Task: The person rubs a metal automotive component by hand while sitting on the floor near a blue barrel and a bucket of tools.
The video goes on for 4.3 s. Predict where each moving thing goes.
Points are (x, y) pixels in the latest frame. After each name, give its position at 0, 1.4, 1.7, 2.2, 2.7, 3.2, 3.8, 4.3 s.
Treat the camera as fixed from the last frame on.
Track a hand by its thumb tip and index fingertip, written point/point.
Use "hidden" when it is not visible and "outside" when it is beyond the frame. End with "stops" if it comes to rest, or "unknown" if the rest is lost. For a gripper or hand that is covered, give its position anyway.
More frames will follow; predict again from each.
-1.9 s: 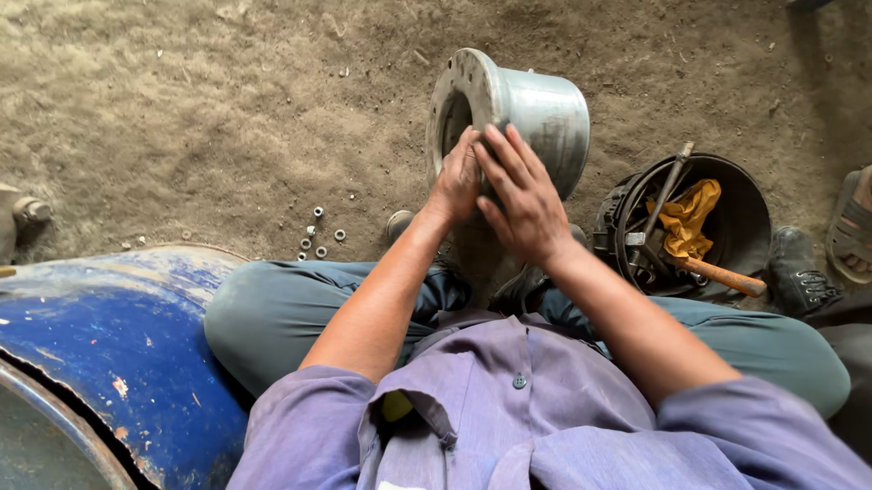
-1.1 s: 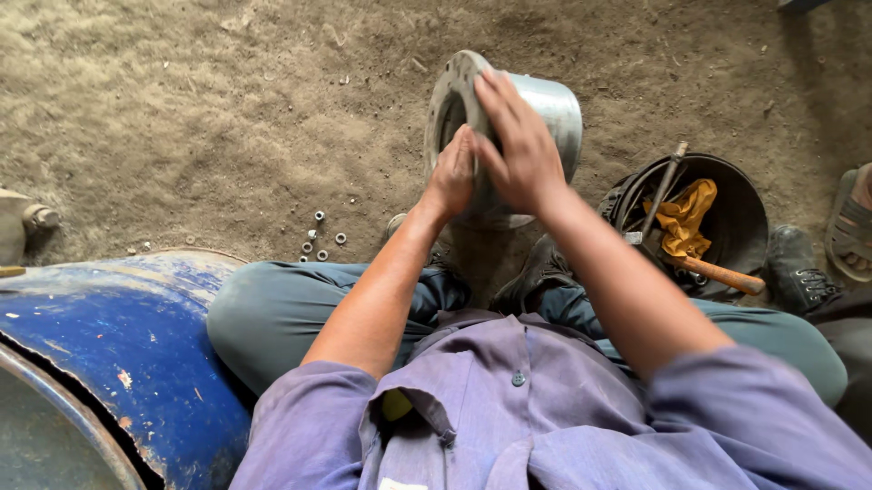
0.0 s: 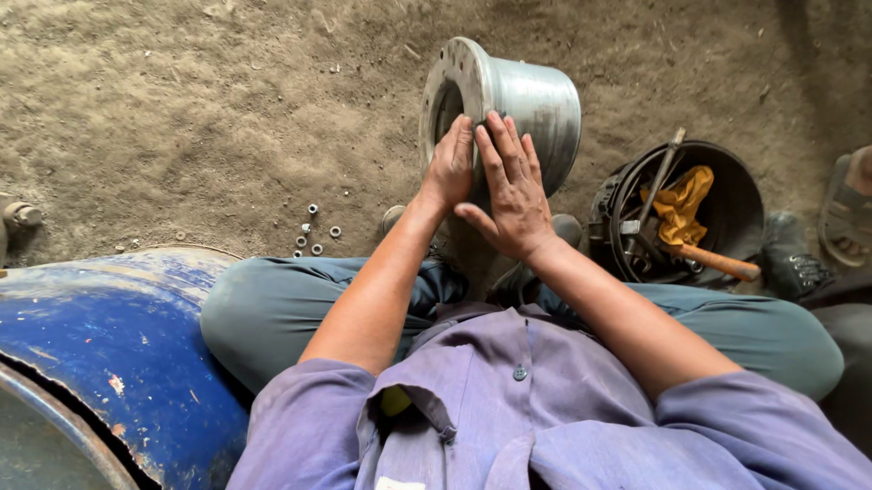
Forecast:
small dark sandpaper piece: (493, 125) (526, 129) (531, 125) (539, 119) (546, 112) hidden hidden (558, 128)
right hand: (450, 210)/(482, 130) (478, 210)/(511, 131) (503, 72)/(504, 53) (503, 152)/(512, 101) (499, 177)/(536, 110) (530, 77)/(535, 57) (534, 84)/(544, 57) (504, 192)/(548, 128)

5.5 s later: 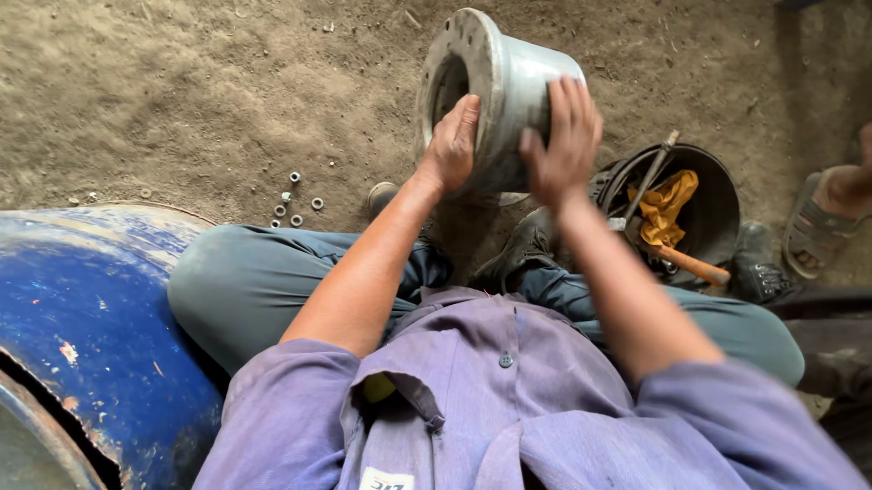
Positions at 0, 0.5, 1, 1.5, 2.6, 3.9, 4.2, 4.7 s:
small dark sandpaper piece: (561, 90) (562, 103) (562, 117) (554, 98) hidden hidden hidden hidden
right hand: (526, 125)/(557, 75) (538, 78)/(555, 40) (503, 175)/(550, 117) (499, 158)/(542, 96) (514, 81)/(520, 36) (478, 158)/(513, 83) (486, 129)/(514, 51) (502, 83)/(520, 37)

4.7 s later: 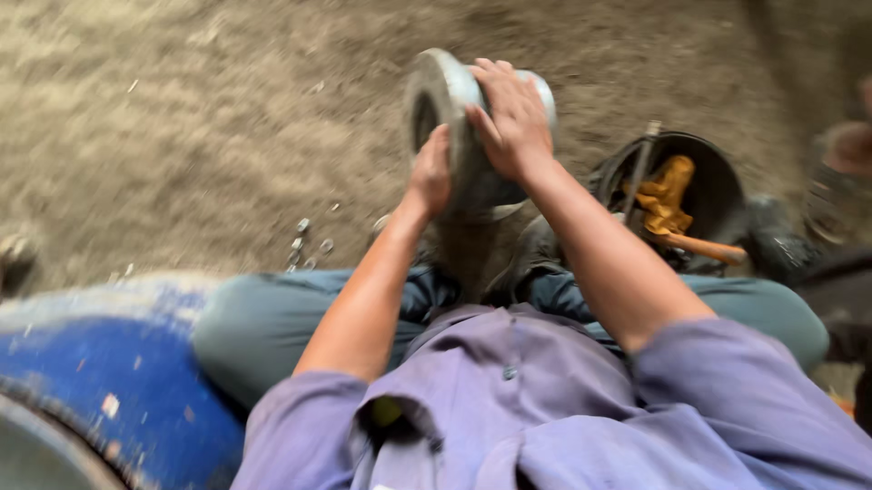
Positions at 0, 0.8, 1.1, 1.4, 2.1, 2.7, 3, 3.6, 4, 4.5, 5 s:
small dark sandpaper piece: hidden (510, 66) (523, 162) (514, 122) (508, 115) (511, 141) (513, 152) hidden hidden hidden (503, 135)
left hand: (442, 134)/(446, 123) (441, 132)/(453, 127) (445, 128)/(455, 124) (442, 123)/(461, 122) (443, 117)/(461, 116) (490, 160)/(447, 126) (488, 142)/(446, 120) stops
right hand: (462, 110)/(473, 67) (495, 108)/(515, 62) (475, 220)/(511, 152) (478, 190)/(511, 119) (486, 165)/(501, 113) (493, 115)/(494, 71) (490, 200)/(497, 152) (487, 167)/(494, 121) (489, 105)/(492, 68) (489, 164)/(501, 117) (486, 177)/(494, 132)

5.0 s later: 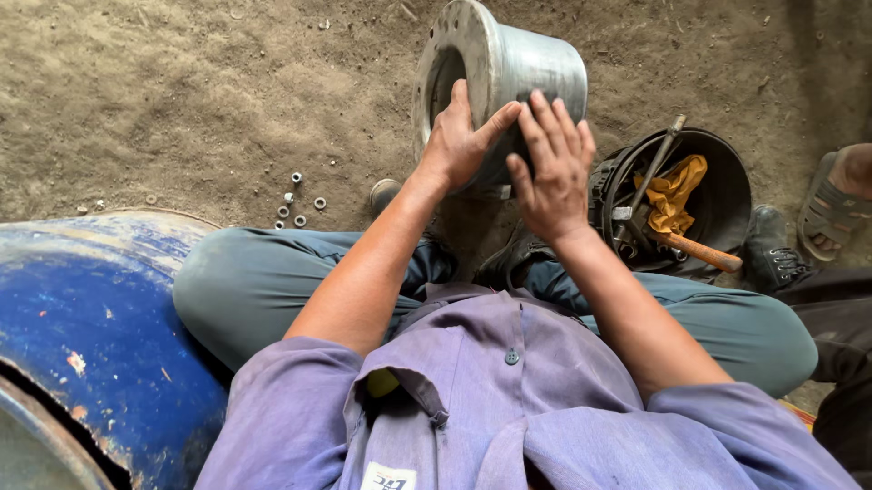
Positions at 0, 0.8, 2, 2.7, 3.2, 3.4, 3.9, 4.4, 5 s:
small dark sandpaper piece: (534, 109) (534, 109) hidden hidden hidden (568, 102) hidden hidden (575, 116)
left hand: (514, 110)/(469, 84) (503, 98)/(474, 85) stops
right hand: (509, 153)/(524, 105) (513, 152)/(519, 108) (518, 141)/(529, 94) (529, 144)/(560, 93) (525, 103)/(559, 53) (522, 153)/(562, 96) (517, 97)/(560, 39) (512, 163)/(562, 94) (511, 180)/(561, 113)

